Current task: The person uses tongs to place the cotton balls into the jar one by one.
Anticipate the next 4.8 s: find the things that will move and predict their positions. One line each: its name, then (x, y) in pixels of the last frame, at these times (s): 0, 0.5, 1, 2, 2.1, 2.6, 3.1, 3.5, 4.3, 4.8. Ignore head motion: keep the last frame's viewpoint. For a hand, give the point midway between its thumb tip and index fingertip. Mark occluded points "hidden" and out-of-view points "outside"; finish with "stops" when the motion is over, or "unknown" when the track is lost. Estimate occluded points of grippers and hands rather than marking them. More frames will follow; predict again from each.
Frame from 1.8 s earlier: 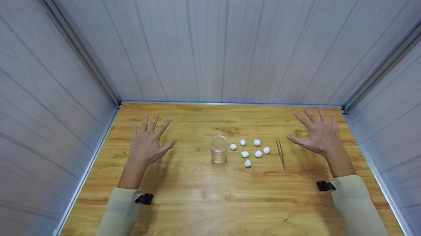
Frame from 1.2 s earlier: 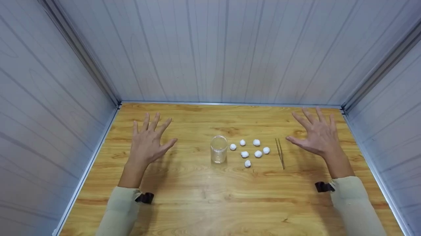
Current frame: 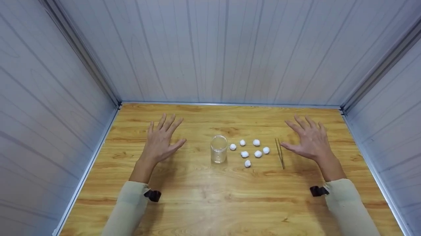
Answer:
left hand: (182, 128) (190, 132) (196, 135) (208, 145) (208, 145) (212, 148) stops
right hand: (282, 131) (281, 135) (281, 138) (278, 144) (278, 145) (277, 149) stops

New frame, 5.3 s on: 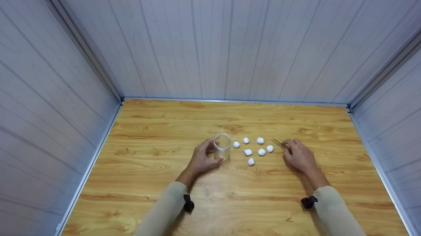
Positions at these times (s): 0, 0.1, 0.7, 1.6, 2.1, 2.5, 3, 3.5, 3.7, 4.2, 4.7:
metal tweezers: (285, 146) (285, 147) (286, 147) (289, 143) (286, 143) (282, 141) (278, 142) (274, 140) stops
right hand: (282, 146) (283, 146) (282, 147) (285, 142) (280, 142) (278, 141) (274, 141) (271, 141) (270, 141) stops

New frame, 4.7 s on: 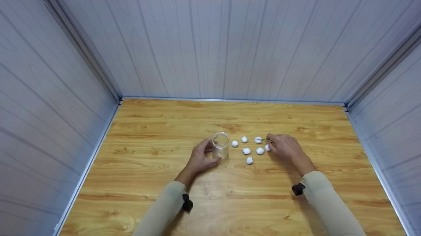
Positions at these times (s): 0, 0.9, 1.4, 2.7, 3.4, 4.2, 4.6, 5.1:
metal tweezers: (270, 141) (272, 137) (273, 133) (256, 128) (243, 132) (237, 134) (237, 135) (242, 133)
white cotton ball: (258, 140) (258, 135) (258, 130) (240, 126) (227, 132) (219, 139) (221, 152) (221, 152)
right hand: (266, 141) (268, 136) (269, 132) (253, 128) (239, 133) (234, 134) (235, 135) (239, 133)

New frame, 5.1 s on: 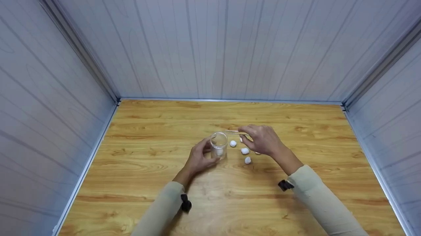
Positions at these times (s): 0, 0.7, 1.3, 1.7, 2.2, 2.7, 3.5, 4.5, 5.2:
metal tweezers: (240, 132) (253, 128) (255, 133) (257, 134) (258, 136) (255, 138) (255, 139) (255, 138) (259, 134)
right hand: (237, 133) (250, 129) (251, 133) (253, 134) (255, 136) (252, 138) (252, 140) (252, 139) (257, 134)

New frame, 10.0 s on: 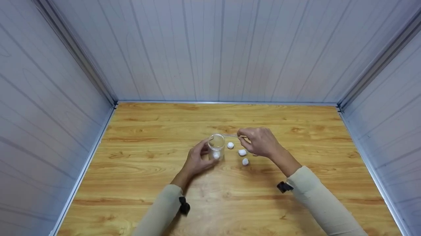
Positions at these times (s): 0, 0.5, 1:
metal tweezers: (239, 136) (245, 134) (247, 134)

